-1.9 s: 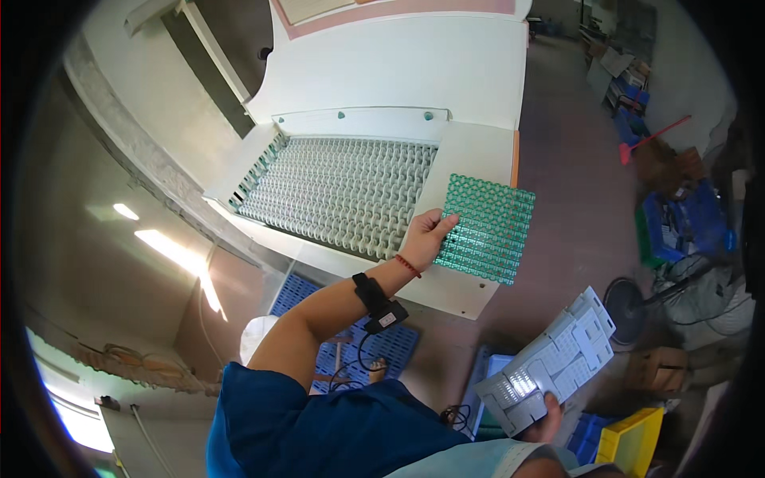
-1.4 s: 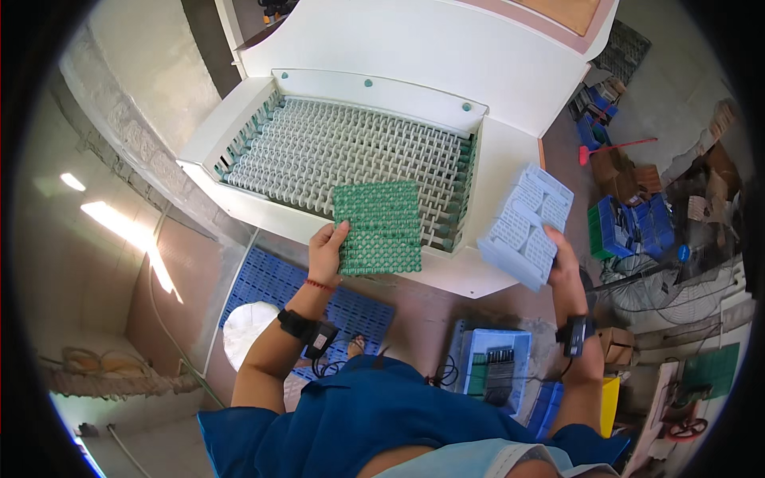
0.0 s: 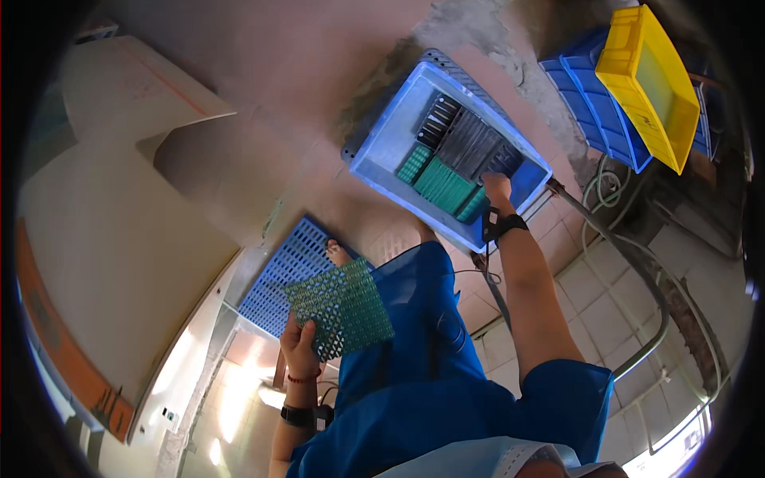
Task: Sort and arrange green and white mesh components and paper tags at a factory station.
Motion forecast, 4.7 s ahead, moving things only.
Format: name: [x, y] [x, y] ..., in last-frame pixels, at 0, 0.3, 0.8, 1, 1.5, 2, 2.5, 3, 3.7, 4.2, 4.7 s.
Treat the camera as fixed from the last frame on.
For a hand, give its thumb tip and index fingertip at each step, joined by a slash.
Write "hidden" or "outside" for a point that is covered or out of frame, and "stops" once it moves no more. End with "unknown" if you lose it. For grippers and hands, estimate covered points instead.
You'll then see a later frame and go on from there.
green perforated mesh panel: [339, 308] [349, 298] [360, 286] [360, 286] [365, 280] [354, 280] [348, 283] [358, 289] [100, 428] [69, 397] [69, 397]
thick stack of black printed panels: [480, 152] [480, 152] [463, 153] [467, 156] [503, 172] [497, 177] [503, 178] [501, 201] [451, 263] outside [312, 413]
left hand: [309, 321]/[315, 316] [320, 313]/[325, 313] [334, 302]/[336, 306] [334, 304]/[337, 302] [340, 299]/[344, 296] [330, 299]/[333, 294] [326, 306]/[329, 299] [337, 311]/[338, 304] [118, 459]/[120, 455] [121, 470]/[94, 438] [285, 397]/[293, 346]
right hand: [485, 179]/[489, 184] [475, 149]/[486, 133] [465, 142]/[483, 134] [474, 147]/[488, 141] [502, 168]/[532, 173] [495, 173]/[523, 188] [508, 184]/[521, 192] [527, 212]/[523, 207] [536, 235]/[488, 203] [455, 449]/[390, 369] [333, 407]/[324, 350]

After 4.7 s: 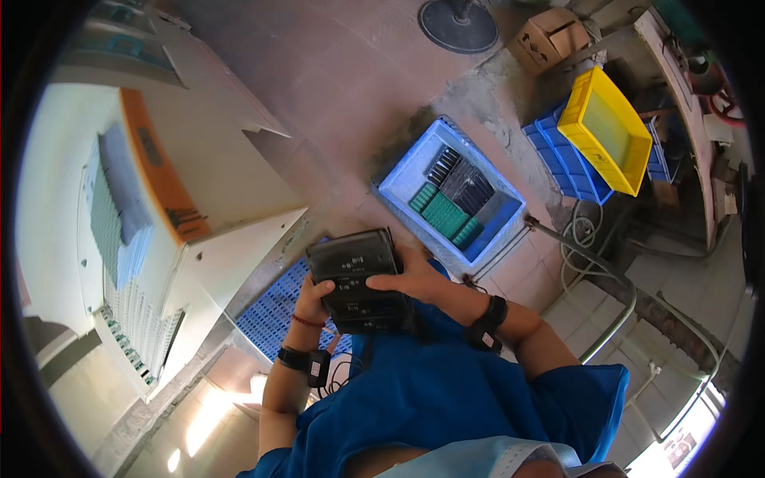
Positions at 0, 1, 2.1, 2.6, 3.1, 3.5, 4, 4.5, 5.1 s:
thick stack of black printed panels: [360, 282] [376, 288] [372, 251] [276, 350] [209, 440] [171, 446] [128, 396] [122, 390] [113, 421]
stack of black printed panels: [467, 186] [470, 186] [460, 220] [333, 305] [208, 410] [172, 436] [129, 391] [127, 387] [118, 421]
left hand: [332, 286]/[343, 262] [348, 299]/[359, 281] [356, 267]/[371, 246] [293, 326]/[300, 302] [217, 407]/[222, 392] [167, 423]/[171, 411] [123, 382]/[131, 381] [133, 412]/[125, 408] [162, 385]/[138, 366]
right hand: [375, 282]/[373, 250] [469, 191]/[488, 198] [479, 231]/[480, 218] [362, 297]/[361, 279] [223, 372]/[229, 369] [161, 413]/[167, 403] [119, 383]/[126, 374] [180, 390]/[186, 387] [358, 271]/[362, 275]

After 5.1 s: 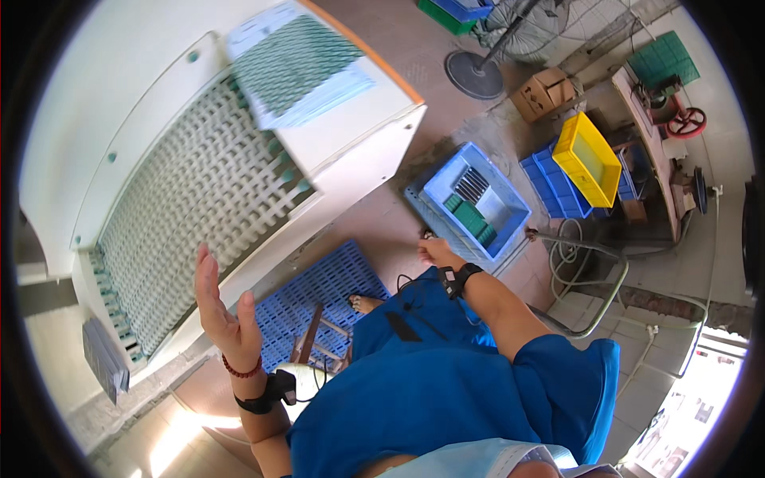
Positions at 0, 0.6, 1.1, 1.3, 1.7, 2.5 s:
left hand: [246, 296]/[209, 260] [358, 107]/[302, 82] [297, 86]/[260, 70] [270, 95]/[268, 70] [296, 89]/[253, 77] [291, 91]/[244, 87]
right hand: [418, 245]/[419, 250] [483, 211]/[482, 220] [474, 203]/[482, 219] [473, 205]/[484, 221] [473, 203]/[478, 217] [472, 205]/[475, 220]

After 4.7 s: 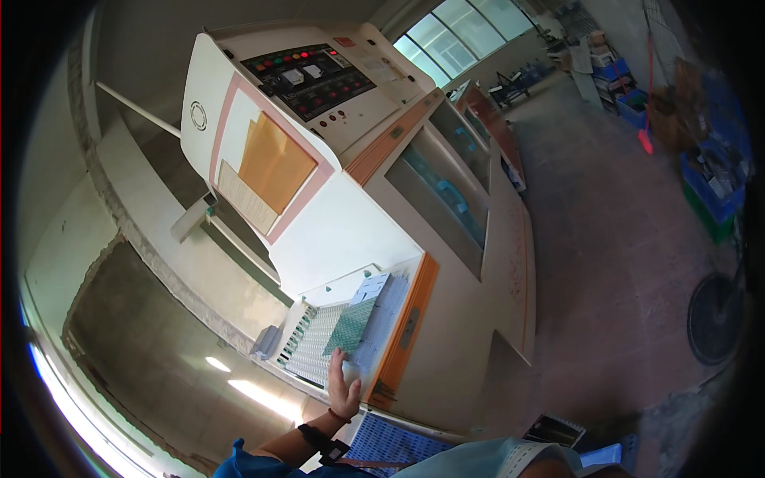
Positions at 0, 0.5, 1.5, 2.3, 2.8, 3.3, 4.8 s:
black panel with silver stripes: [555, 433] [506, 444] [309, 396] [283, 343] [266, 342] stops
white perforated mesh panel: hidden hidden [324, 412] [294, 361] [366, 316] [393, 316] [294, 311]
left hand: [359, 384]/[343, 359] [366, 379]/[345, 352] [273, 404]/[278, 404] [263, 353]/[258, 351] [259, 355]/[254, 346] [316, 348]/[331, 336] [254, 351]/[249, 346]
right hand: [549, 468]/[556, 456] [517, 463]/[524, 434] [340, 421]/[354, 405] [297, 368]/[320, 362] [372, 308]/[399, 308] [397, 319]/[437, 327] [298, 306]/[312, 306]

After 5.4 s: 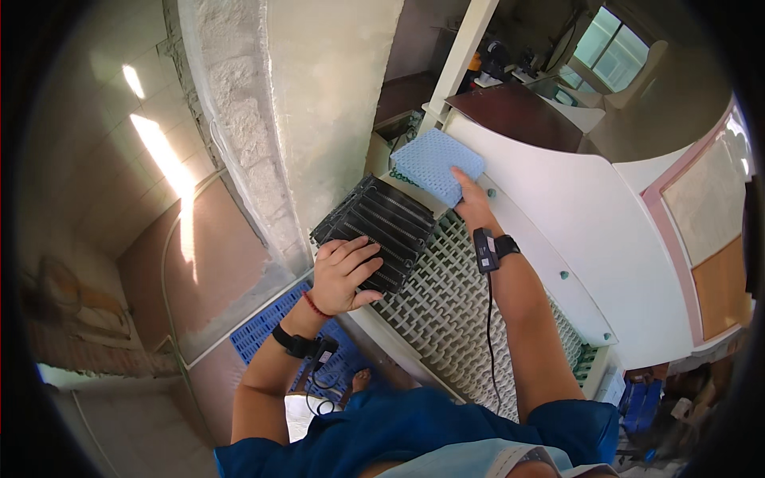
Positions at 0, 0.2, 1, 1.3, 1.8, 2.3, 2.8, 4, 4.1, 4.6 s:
stack of white printed sheets: [611, 385] [611, 385] [611, 385] [600, 404] [602, 406] [599, 405] [597, 414] stops
left hand: [388, 297]/[379, 264] [389, 295]/[381, 262] [381, 343]/[381, 301] [464, 411]/[474, 375] [485, 462]/[501, 451] [493, 464]/[509, 454] [495, 460]/[509, 452] [508, 470]/[515, 464] outside/[510, 473] outside
right hand: [457, 171]/[452, 167] [453, 176]/[449, 189] [577, 404]/[596, 404] [580, 420]/[602, 423] [579, 430]/[601, 428] [587, 437]/[595, 438] [588, 444]/[581, 446] outside outside outside

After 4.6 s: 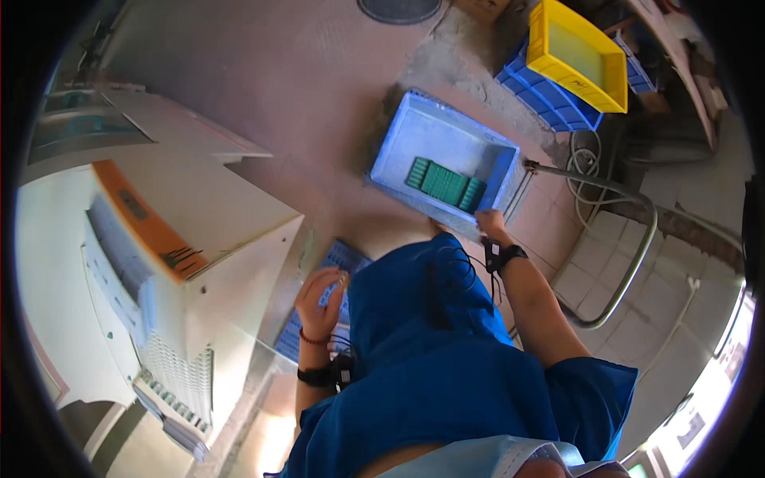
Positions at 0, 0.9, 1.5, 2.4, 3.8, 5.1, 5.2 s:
thick stack of small green boards: [443, 183] [443, 183] [443, 183] [467, 185] hidden [477, 186] [474, 186]
stack of small green boards: [417, 172] [417, 172] [419, 173] [426, 180] [438, 187] [450, 184] [449, 183]
left hand: [342, 289]/[338, 280] [429, 194]/[426, 195] [434, 183]/[419, 177] [456, 211]/[449, 201] [433, 194]/[423, 190] [453, 200]/[435, 184] [453, 197]/[432, 182]
right hand: [477, 221]/[480, 225] [468, 175]/[470, 176] [474, 212]/[488, 215] [461, 199]/[469, 200] unknown

